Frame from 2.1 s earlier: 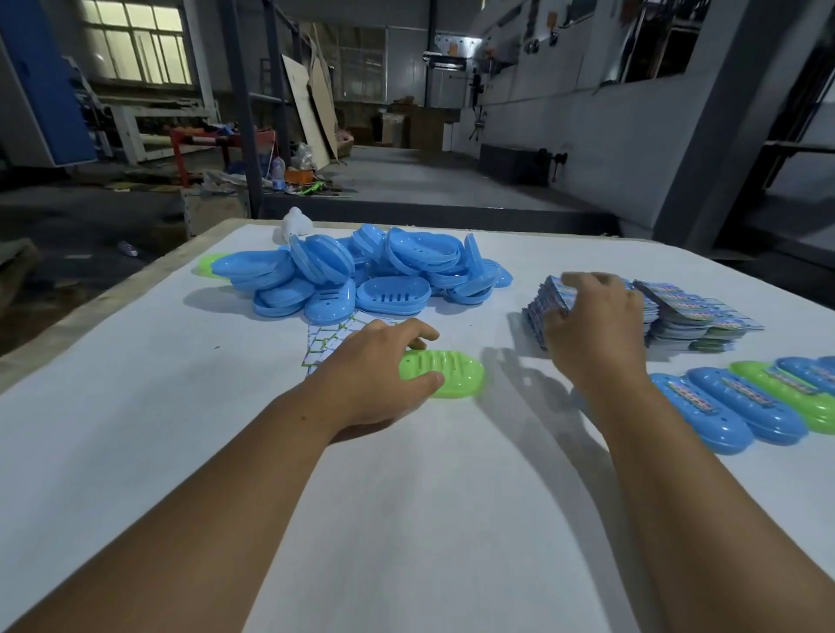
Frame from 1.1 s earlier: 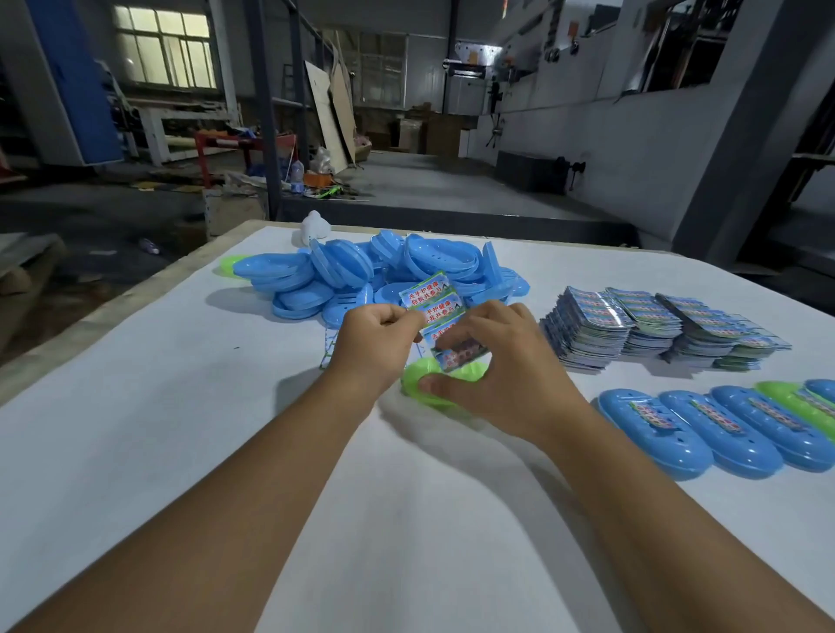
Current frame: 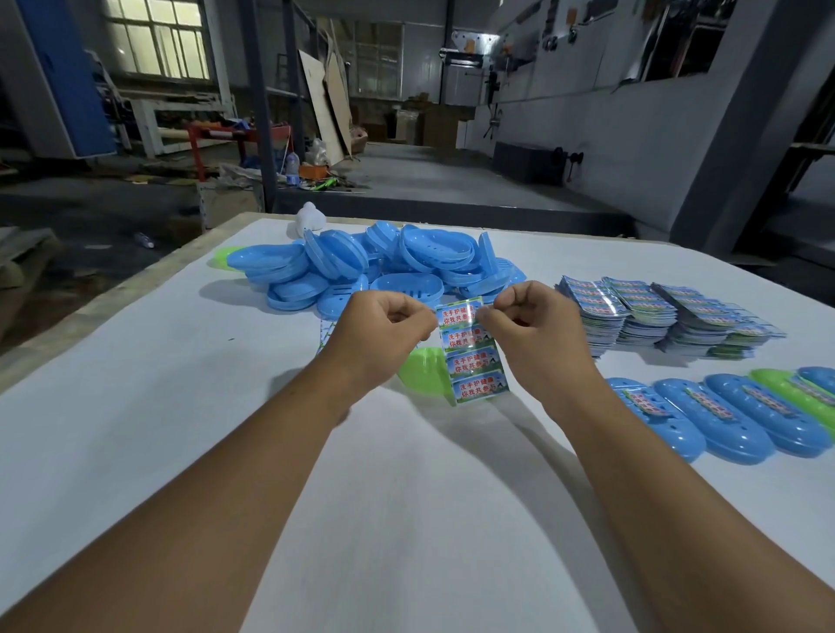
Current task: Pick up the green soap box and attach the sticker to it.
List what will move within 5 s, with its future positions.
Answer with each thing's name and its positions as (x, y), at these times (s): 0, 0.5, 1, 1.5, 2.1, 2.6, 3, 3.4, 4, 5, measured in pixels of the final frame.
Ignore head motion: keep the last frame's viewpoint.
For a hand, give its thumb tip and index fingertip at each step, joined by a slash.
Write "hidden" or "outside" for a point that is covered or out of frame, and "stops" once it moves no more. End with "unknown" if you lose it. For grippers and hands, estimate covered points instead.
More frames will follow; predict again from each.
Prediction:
green soap box: (433, 372) (433, 372) (433, 372) (433, 372) (433, 372) (433, 372) (433, 372) (433, 372) (452, 383) (535, 412)
sticker sheet: (470, 350) (472, 363) (456, 359) (388, 369) hidden hidden hidden hidden hidden hidden
small colorful sticker: (461, 313) (460, 317) (467, 319) (481, 322) (460, 332) (463, 332) (460, 323) (454, 345) (452, 360) (527, 375)
small colorful sticker: (467, 337) (460, 339) (453, 341) (394, 354) hidden hidden hidden hidden hidden hidden
small colorful sticker: (474, 362) (472, 367) (456, 367) (388, 375) hidden hidden hidden hidden hidden hidden
small colorful sticker: (479, 385) (482, 389) (459, 391) (378, 396) hidden hidden hidden hidden hidden hidden
left hand: (430, 317)/(432, 334) (448, 322)/(448, 333) (420, 313)/(418, 334) (364, 306)/(352, 325) (455, 324)/(446, 344) (461, 329)/(465, 341) (459, 312)/(458, 321) (449, 333)/(430, 357) (436, 355)/(410, 369) (407, 309)/(389, 332)
right hand: (482, 311)/(496, 311) (455, 318)/(452, 324) (485, 320)/(492, 346) (501, 323)/(534, 345) (474, 330)/(491, 349) (467, 331)/(485, 353) (476, 317)/(487, 342) (466, 334)/(491, 361) (460, 355)/(486, 377) (492, 395)/(489, 365)

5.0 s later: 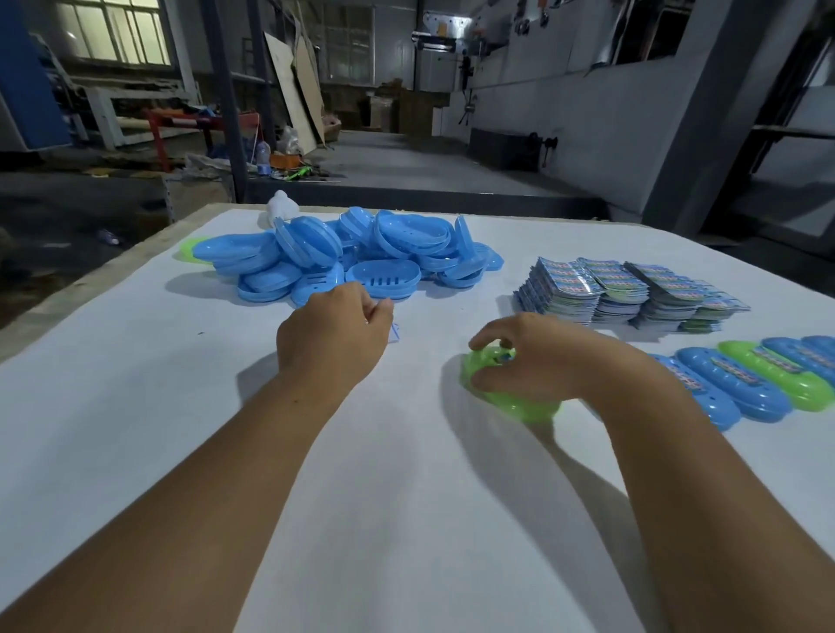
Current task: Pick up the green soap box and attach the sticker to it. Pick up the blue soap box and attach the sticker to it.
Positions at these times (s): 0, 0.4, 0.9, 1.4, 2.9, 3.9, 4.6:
green soap box: (511, 390) (597, 405) (612, 394) (625, 385) stops
sticker sheet: hidden hidden hidden (325, 357) hidden (333, 362) (430, 331)
blue soap box: hidden hidden hidden hidden (421, 309) (423, 361) (426, 365)
small colorful sticker: (504, 355) (537, 360) (578, 367) (619, 374) stops
small colorful sticker: hidden hidden hidden (326, 350) hidden (341, 350) (431, 314)
small colorful sticker: hidden hidden hidden (323, 364) hidden (337, 366) (433, 342)
small colorful sticker: hidden hidden hidden (320, 379) hidden (330, 381) (432, 369)
left hand: (382, 294)/(364, 319) (383, 298)/(364, 318) (379, 298)/(361, 318) (308, 242)/(312, 203) (392, 310)/(387, 291) (331, 343)/(311, 325) (400, 310)/(407, 328)
right hand: (470, 378)/(467, 347) (551, 377)/(534, 350) (495, 351)/(480, 338) (457, 337)/(446, 327) (449, 278)/(441, 298) (439, 378)/(437, 331) (440, 307)/(446, 291)

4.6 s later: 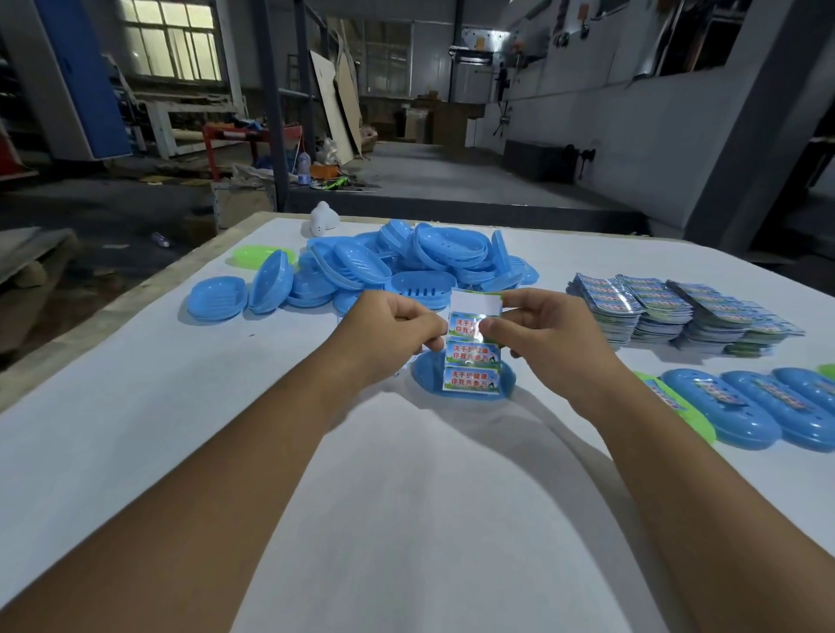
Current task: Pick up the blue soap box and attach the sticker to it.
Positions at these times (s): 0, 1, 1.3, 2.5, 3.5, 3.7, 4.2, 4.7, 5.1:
sticker sheet: (472, 343) (473, 359) (447, 333) (351, 344) stops
small colorful sticker: (471, 326) (473, 333) (494, 326) (478, 331) (478, 316) (477, 325) (471, 353) (466, 363) (467, 365)
small colorful sticker: (472, 354) (474, 357) (447, 341) hidden hidden hidden hidden hidden hidden
small colorful sticker: (471, 380) (473, 383) (450, 366) hidden hidden hidden hidden hidden hidden
left hand: (442, 321)/(448, 339) (456, 325)/(453, 342) (419, 312)/(415, 329) (480, 327)/(477, 346) (479, 317)/(469, 330) (474, 316)/(469, 325) (456, 342)/(434, 365) (450, 354)/(429, 370) (464, 347)/(428, 345)
right hand: (480, 319)/(487, 305) (480, 324)/(474, 347) (502, 320)/(498, 343) (489, 328)/(509, 346) (490, 314)/(493, 329) (493, 322)/(495, 341) (481, 344)/(515, 372) (477, 356)/(503, 379) (471, 355)/(513, 371)

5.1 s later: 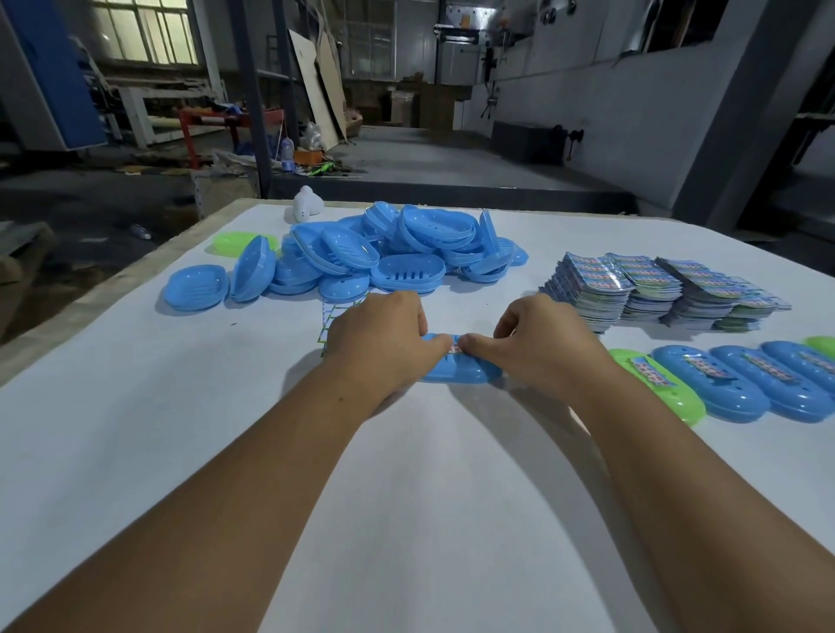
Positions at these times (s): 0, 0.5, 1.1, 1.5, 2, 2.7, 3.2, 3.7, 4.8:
sticker sheet: (333, 329) (333, 329) (333, 329) (333, 329) (333, 329) (333, 329) (367, 351) (386, 320) (457, 311)
blue soap box: (458, 362) (453, 356) (629, 402) (651, 378) stops
blue soap box: (317, 249) (317, 249) (317, 249) (317, 249) (320, 253) (432, 280) (454, 349) (452, 355) (455, 357)
small colorful sticker: (454, 347) (462, 349) hidden hidden hidden hidden (642, 370) stops
small colorful sticker: hidden hidden hidden (357, 353) (357, 353) hidden hidden (386, 332) (458, 322)
small colorful sticker: hidden hidden hidden (355, 367) (355, 367) (355, 367) (367, 361) (381, 354) (466, 346)
left hand: (452, 330)/(415, 329) (385, 302)/(363, 308) (381, 298)/(362, 309) (347, 285)/(337, 278) (312, 278)/(313, 259) (390, 262)/(395, 277) (374, 310)/(337, 310) (385, 294)/(377, 300) (440, 325)/(431, 297)
right hand: (458, 338)/(502, 353) (447, 365)/(427, 312) (575, 369)/(559, 341) (534, 353)/(519, 334) (504, 341)/(493, 329) (454, 319)/(471, 255) (457, 374)/(466, 339) (450, 342)/(462, 329) (465, 312)/(485, 325)

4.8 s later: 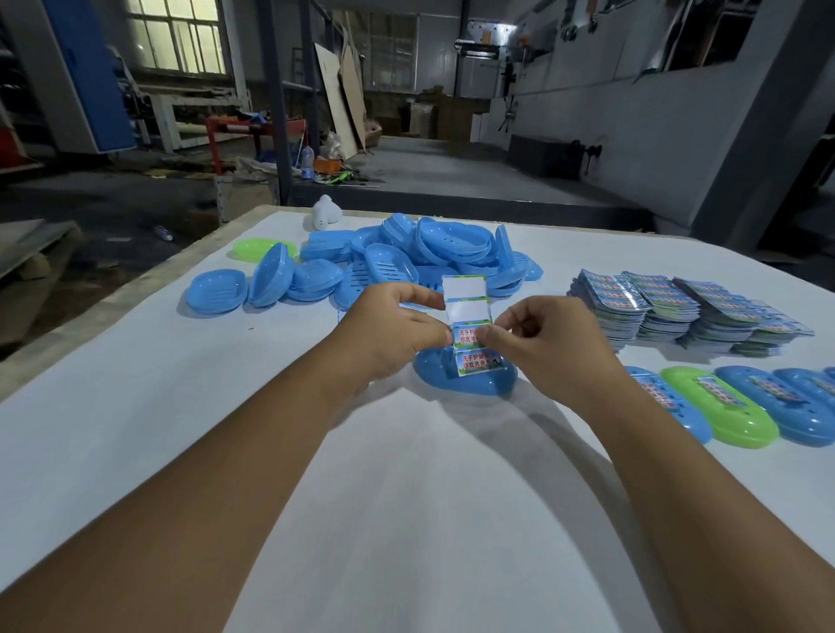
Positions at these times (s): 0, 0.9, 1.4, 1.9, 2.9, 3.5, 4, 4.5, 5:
sticker sheet: (471, 325) (429, 303) (384, 348) (346, 333) stops
blue soap box: (466, 372) (466, 372) (466, 372) (466, 372) (466, 372) (466, 372) (467, 374) (467, 374) (553, 402)
small colorful sticker: (471, 335) (479, 341) (481, 338) (477, 333) (475, 321) (466, 350) (468, 357) hidden hidden
small colorful sticker: (479, 360) (426, 340) (380, 366) hidden hidden hidden hidden hidden hidden
left hand: (453, 338)/(446, 310) (389, 304)/(408, 287) (382, 312)/(369, 305) (474, 332)/(481, 344) (466, 309)/(467, 321) (448, 343)/(436, 362) (458, 349)/(437, 362) (453, 326)/(424, 343) (441, 309)/(411, 336)
right hand: (478, 325)/(498, 339) (503, 332)/(515, 360) (493, 334)/(505, 354) (486, 331)/(510, 351) (490, 313)/(503, 340) (479, 342)/(500, 367) (478, 352)/(504, 368) (459, 348)/(472, 323) (514, 374)/(531, 372)

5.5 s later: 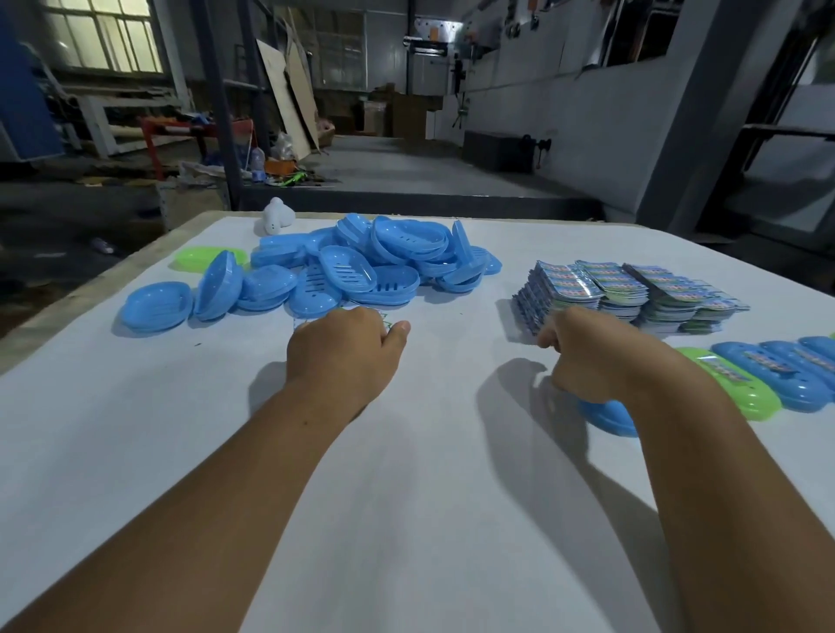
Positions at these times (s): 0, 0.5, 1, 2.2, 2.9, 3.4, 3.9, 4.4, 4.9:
sticker sheet: (298, 344) (298, 344) (298, 344) hidden (332, 356) (413, 301) (425, 295) (429, 295) (414, 302)
blue soap box: (607, 412) (615, 400) (623, 388) stops
blue soap box: (314, 292) (314, 292) (311, 297) (420, 341) (422, 375) stops
small colorful sticker: hidden (335, 373) (335, 373) hidden (326, 376) (418, 339) (427, 329) (428, 331) (429, 339)
left hand: (399, 316)/(369, 348) (323, 307)/(318, 286) (336, 307)/(309, 288) (411, 309)/(402, 329) (328, 359)/(302, 339) (408, 311)/(395, 308) (405, 332)/(401, 311) (417, 333)/(412, 310) (424, 336)/(418, 313)
right hand: (570, 370)/(554, 352) (492, 361)/(469, 337) (466, 351)/(468, 318) (434, 318)/(451, 329) (424, 383)/(426, 336) (429, 329)/(429, 317) (439, 319)/(440, 309) (426, 324)/(444, 344) (426, 330)/(428, 348)

